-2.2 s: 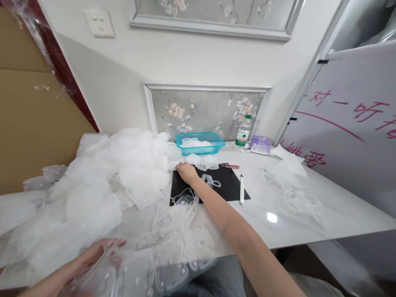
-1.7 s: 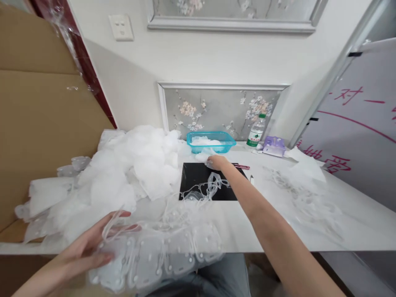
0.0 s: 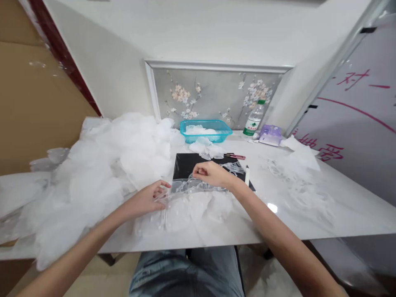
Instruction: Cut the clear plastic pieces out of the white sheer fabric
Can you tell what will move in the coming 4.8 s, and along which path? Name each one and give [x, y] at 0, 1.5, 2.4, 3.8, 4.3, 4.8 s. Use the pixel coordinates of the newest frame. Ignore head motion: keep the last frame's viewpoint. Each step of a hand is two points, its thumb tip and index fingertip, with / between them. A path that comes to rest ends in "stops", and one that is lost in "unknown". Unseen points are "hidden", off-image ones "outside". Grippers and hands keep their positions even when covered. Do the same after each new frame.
translucent molded plastic sheet with stringy webbing: [192, 202] [192, 187] [193, 180] [191, 178] [195, 179] [189, 184]
left hand: [169, 205]/[170, 190] [179, 170]/[175, 162] [179, 171]/[174, 162] [171, 165]/[167, 172] [183, 179]/[176, 175] [170, 174]/[171, 170]
right hand: [193, 181]/[191, 178] [179, 171]/[181, 170] [180, 171]/[181, 174] [223, 143]/[218, 148] [205, 159]/[202, 152] [187, 170]/[185, 170]

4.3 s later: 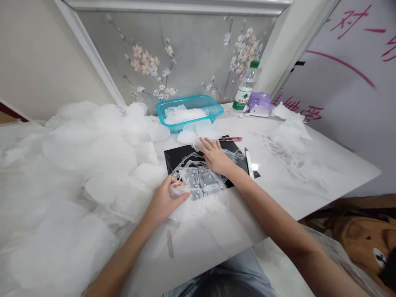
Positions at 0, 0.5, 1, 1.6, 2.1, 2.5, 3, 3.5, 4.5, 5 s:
translucent molded plastic sheet with stringy webbing: [199, 185] [194, 194] [193, 195] [189, 195] [184, 192] [184, 199] [185, 196] [190, 184] [186, 186] [184, 187]
left hand: [186, 193]/[175, 189] [167, 190]/[166, 184] [184, 191]/[172, 187] [179, 186]/[174, 193] [173, 181]/[173, 188] [171, 183]/[173, 189] [173, 183]/[175, 194] [176, 181]/[169, 195] [175, 183]/[175, 191] [175, 186]/[160, 193]
right hand: [203, 155]/[196, 148] [187, 177]/[183, 176] [182, 176]/[176, 177] [178, 189]/[174, 183] [177, 175]/[175, 179] [173, 190]/[174, 184] [177, 186]/[180, 188] [221, 133]/[220, 144] [186, 181]/[184, 180] [201, 161]/[193, 147]

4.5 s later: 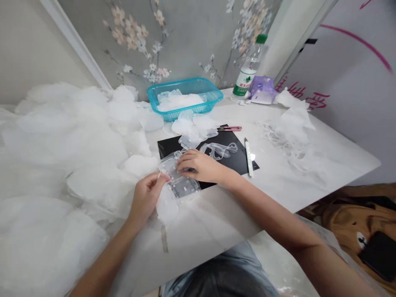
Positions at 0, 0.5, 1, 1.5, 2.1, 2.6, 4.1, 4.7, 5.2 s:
clear plastic piece: [173, 165] [174, 169] [182, 159] [177, 161] [181, 161] [178, 170] [203, 135] [198, 137] [202, 128]
left hand: [167, 178]/[167, 186] [168, 181]/[151, 188] [168, 174]/[162, 171] [174, 178]/[171, 181] [177, 179]/[176, 183] [170, 176]/[172, 181] [171, 182]/[168, 188] [159, 176]/[152, 173] [169, 176]/[172, 177]
right hand: [180, 175]/[178, 174] [196, 153]/[188, 138] [180, 162]/[178, 145] [175, 164]/[179, 145] [177, 160]/[184, 143] [173, 180]/[170, 170] [216, 125]/[216, 128] [205, 139]/[207, 139] [222, 141]/[230, 134]

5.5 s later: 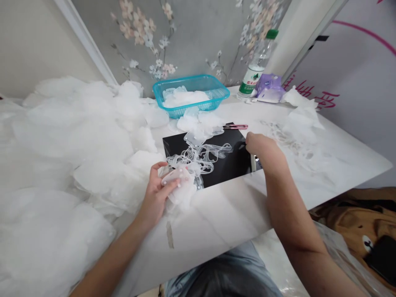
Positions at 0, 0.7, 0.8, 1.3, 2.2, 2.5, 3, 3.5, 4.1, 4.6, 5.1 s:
translucent molded plastic sheet with stringy webbing: [186, 177] [185, 178] [185, 178] [183, 180] [183, 174] [186, 167] [189, 165] [182, 173] [186, 179] [186, 180] [186, 183]
white craft knife: [253, 160] [247, 141] [232, 149] [216, 166] [212, 191] [203, 205] [193, 204] [199, 193] [206, 162] stops
clear plastic piece: [178, 184] [177, 186] [177, 187] [173, 184] [173, 186] [172, 185] [170, 177] [168, 173] [175, 176] [176, 176] [173, 176]
left hand: [180, 178]/[171, 164] [184, 183]/[182, 168] [184, 183]/[182, 167] [182, 182]/[181, 164] [182, 187]/[185, 167] [183, 189]/[186, 168] [180, 185]/[172, 159] [178, 175]/[174, 173] [184, 175]/[180, 173] [184, 174]/[181, 171] [180, 173]/[176, 171]
right hand: [241, 145]/[244, 134] [221, 136]/[222, 136] [211, 145]/[207, 140] [191, 173]/[186, 176] [189, 185]/[188, 190] [186, 189]/[185, 191] [181, 186]/[179, 185] [183, 175]/[177, 171] [188, 157]/[194, 158] [186, 157]/[201, 157] [184, 164]/[200, 160]

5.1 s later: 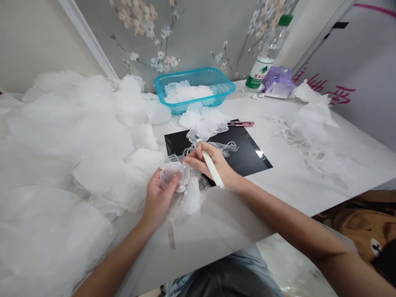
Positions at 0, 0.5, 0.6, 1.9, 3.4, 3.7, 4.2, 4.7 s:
translucent molded plastic sheet with stringy webbing: [188, 183] [191, 179] [191, 180] [194, 170] [197, 163] [191, 170] [196, 167] [199, 169]
white craft knife: [210, 164] [228, 155] [227, 154] [230, 139] [220, 153] [212, 159] [217, 161] [242, 138]
clear plastic piece: [174, 176] [177, 179] [176, 179] [214, 125] [209, 122] hidden hidden hidden
clear plastic piece: hidden hidden hidden hidden [185, 157] [175, 169] [191, 154] [213, 133]
left hand: [182, 172]/[178, 170] [189, 184]/[182, 178] [187, 184]/[181, 179] [182, 181]/[172, 165] [177, 172]/[180, 175] [171, 172]/[173, 178] [175, 179]/[176, 189] [170, 180]/[170, 191]
right hand: [186, 164]/[203, 159] [197, 153]/[214, 151] [197, 152]/[214, 150] [222, 133]/[231, 133] [196, 150]/[212, 149] [189, 161]/[196, 154] [203, 144]/[198, 147] [225, 124]/[224, 135]

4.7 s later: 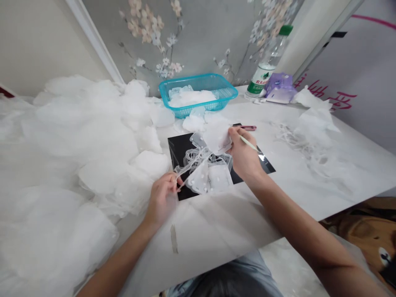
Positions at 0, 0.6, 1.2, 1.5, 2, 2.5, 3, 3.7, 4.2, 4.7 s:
translucent molded plastic sheet with stringy webbing: [203, 172] [202, 177] [206, 172] [204, 173] [191, 172] [188, 172] [200, 168] [202, 171] [189, 174] [187, 164]
white craft knife: [246, 141] [225, 160] [251, 140] [217, 146] [206, 170] [203, 181] [218, 154] [220, 148] [204, 170] [227, 151]
clear plastic piece: [199, 178] [193, 166] [234, 127] [218, 131] [218, 131] [218, 131] hidden hidden hidden hidden
clear plastic piece: hidden hidden [196, 181] [194, 180] [190, 173] [182, 172] [200, 153] [215, 132] [214, 133] hidden
clear plastic piece: hidden hidden [217, 178] [216, 179] [213, 179] [210, 180] [208, 180] [207, 177] [194, 183] [209, 157]
left hand: [174, 181]/[174, 193] [183, 178]/[183, 194] [192, 186]/[188, 201] [193, 187]/[186, 194] [188, 180]/[182, 177] [185, 178]/[181, 176] [181, 178]/[182, 180] [191, 188]/[188, 188] [161, 171]/[156, 166] [167, 175]/[158, 159]
right hand: [229, 128]/[228, 138] [197, 155]/[197, 162] [241, 121]/[236, 122] [207, 144]/[207, 133] [190, 169]/[187, 166] [186, 181]/[183, 178] [209, 142]/[209, 147] [215, 140]/[214, 140] [197, 187]/[198, 169] [208, 144]/[220, 143]

